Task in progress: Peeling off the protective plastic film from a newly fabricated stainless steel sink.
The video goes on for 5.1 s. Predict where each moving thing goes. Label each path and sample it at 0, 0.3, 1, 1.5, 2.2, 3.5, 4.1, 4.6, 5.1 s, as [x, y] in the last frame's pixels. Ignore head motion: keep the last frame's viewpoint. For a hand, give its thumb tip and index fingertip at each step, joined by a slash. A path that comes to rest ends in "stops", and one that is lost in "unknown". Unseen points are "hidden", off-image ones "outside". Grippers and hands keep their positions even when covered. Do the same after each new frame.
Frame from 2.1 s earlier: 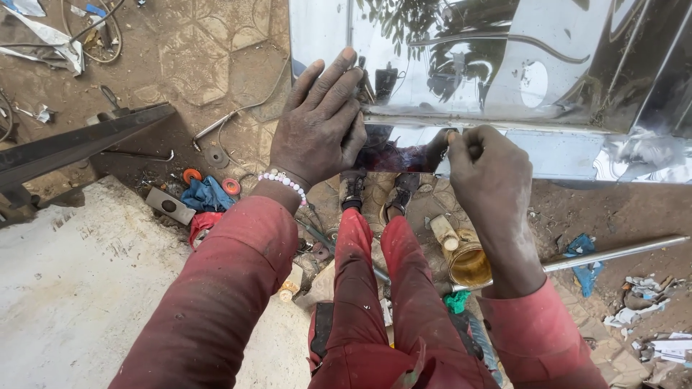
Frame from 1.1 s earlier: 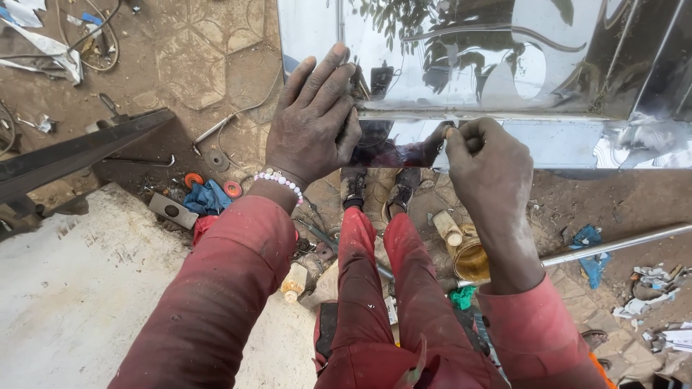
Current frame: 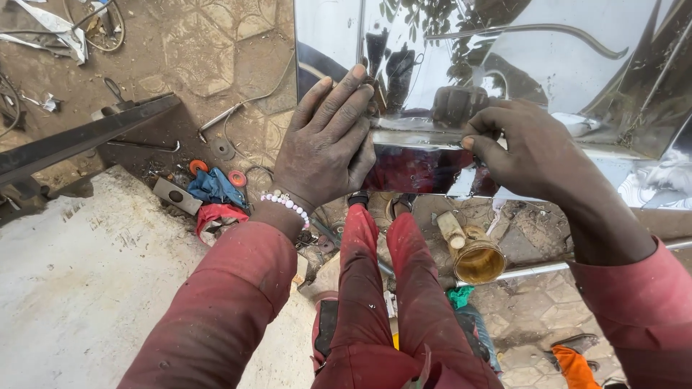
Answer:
left hand: [372, 133]/[374, 115] [370, 131]/[371, 115] [366, 125]/[373, 107] [366, 124]/[369, 108] [364, 92]/[295, 24] [352, 67]/[273, 4] stops
right hand: [470, 143]/[472, 137] [484, 129]/[477, 122] [469, 130]/[461, 136] [473, 128]/[465, 135] [470, 132]/[451, 126] [461, 141]/[449, 145] [460, 133]/[459, 144] [459, 143]/[450, 138] [462, 137]/[463, 146]

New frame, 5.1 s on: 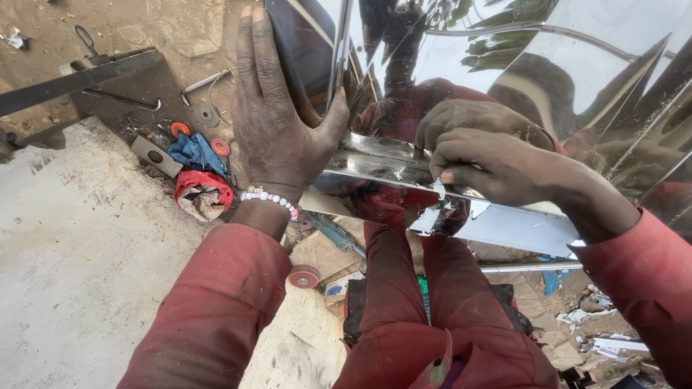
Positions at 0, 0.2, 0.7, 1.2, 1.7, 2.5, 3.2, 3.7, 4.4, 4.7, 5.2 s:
torn piece of white protective plastic film: [428, 216] [427, 216] [429, 216] [427, 216] [427, 216] [426, 221] [423, 227] [421, 231] [420, 233] [421, 267] [401, 278]
right hand: [444, 176]/[445, 183] [453, 185]/[433, 178] [445, 176]/[448, 180] [449, 174]/[446, 181] [448, 184]/[444, 178] [438, 193]/[440, 188] [431, 225]/[458, 203] [460, 247]/[436, 236] [428, 245]/[410, 253] [426, 232]/[409, 264] [406, 260]/[391, 272]

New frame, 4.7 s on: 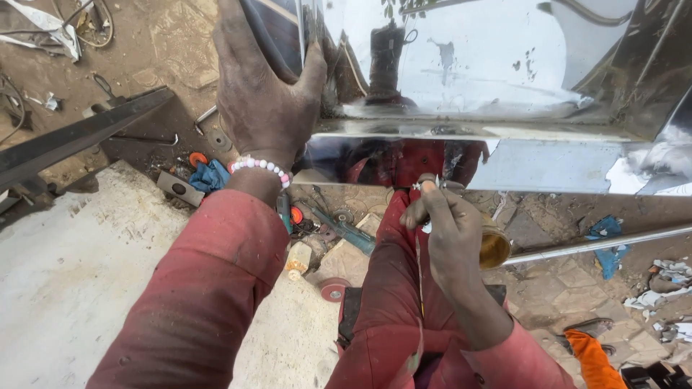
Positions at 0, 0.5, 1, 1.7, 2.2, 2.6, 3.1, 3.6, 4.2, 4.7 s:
torn piece of white protective plastic film: [427, 224] [416, 251] [416, 236] stops
left hand: [317, 42]/outside [318, 48]/outside [316, 52]/outside [320, 45]/outside [317, 56]/outside [315, 56]/outside [315, 55]/[223, 3] [316, 57]/[225, 5] [314, 47]/outside [312, 46]/[228, 9]
right hand: [427, 186]/[415, 225] [419, 232]/[405, 248] [426, 242]/[426, 223] [434, 139]/[440, 130] [419, 139]/[431, 141] [419, 133]/[419, 137] [420, 138]/[415, 129] [420, 144]/[432, 145] [443, 286]/[415, 261] [412, 142]/[412, 131]

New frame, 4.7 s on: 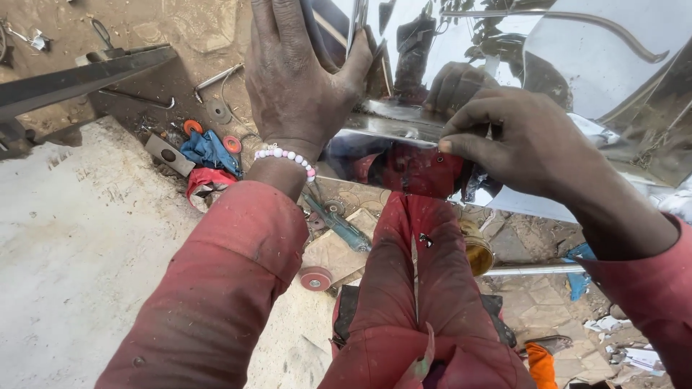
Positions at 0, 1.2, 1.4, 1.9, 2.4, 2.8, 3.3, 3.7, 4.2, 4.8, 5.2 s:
left hand: [361, 29]/outside [359, 26]/outside [362, 29]/outside [358, 37]/outside [357, 38]/outside stops
right hand: [446, 148]/[447, 136] [459, 245]/[446, 249] [406, 301]/[403, 296] [553, 142]/[532, 137] [525, 140]/[513, 144] [518, 147]/[507, 143] [521, 146]/[504, 142] [524, 139]/[519, 154] [521, 143]/[513, 146] [537, 150]/[506, 144] [545, 146]/[529, 155]

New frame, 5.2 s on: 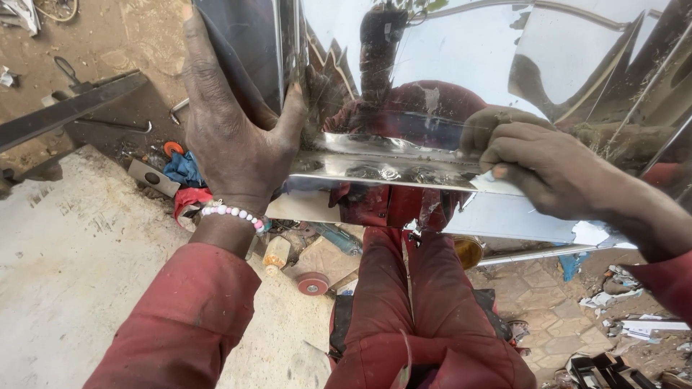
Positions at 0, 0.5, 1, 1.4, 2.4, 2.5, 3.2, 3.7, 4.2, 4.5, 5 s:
left hand: [296, 84]/[187, 25] [298, 83]/[189, 23] [294, 83]/[185, 23] [296, 86]/[183, 23] [295, 81]/[180, 16] [297, 81]/[185, 23] [291, 81]/[180, 19] [293, 83]/[182, 24] [297, 83]/[198, 19] [301, 79]/[200, 13] [305, 70]/outside
right hand: [501, 167]/[487, 176] [488, 178]/[471, 170] [481, 173]/[475, 178] [490, 180]/[470, 176] [467, 318]/[448, 280] [463, 311]/[455, 282] [511, 190]/[482, 191] [475, 256]/[478, 262] [544, 166]/[529, 150] [501, 168]/[488, 171] [508, 168]/[486, 160]

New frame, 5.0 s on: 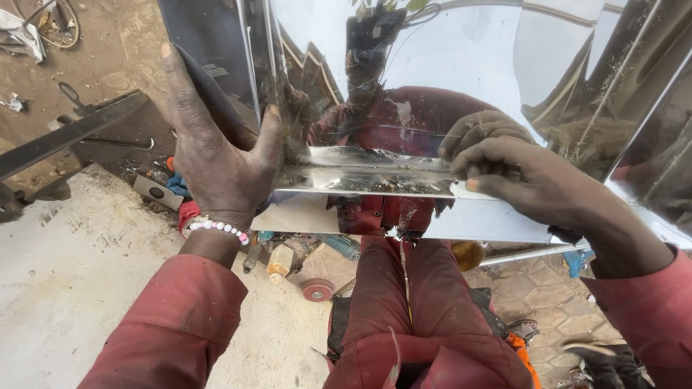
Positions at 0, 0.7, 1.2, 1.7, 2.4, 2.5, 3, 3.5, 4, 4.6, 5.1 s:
left hand: [275, 106]/[168, 60] [272, 114]/[165, 63] [270, 112]/[165, 64] [270, 116]/[163, 63] [268, 117]/[160, 66] [268, 114]/[159, 67] [268, 110]/[159, 66] [267, 110]/[156, 66] [267, 112]/[155, 66] [297, 124]/[248, 82] [467, 191]/[455, 195]
right hand: [473, 184]/[453, 176] [457, 177]/[453, 182] [460, 187]/[440, 179] [463, 182]/[451, 183] [457, 179]/[453, 185] [457, 179]/[458, 185] [459, 184]/[449, 182] [467, 183]/[452, 187] [467, 182]/[461, 187] [522, 153]/[516, 149] [561, 147]/[557, 140]

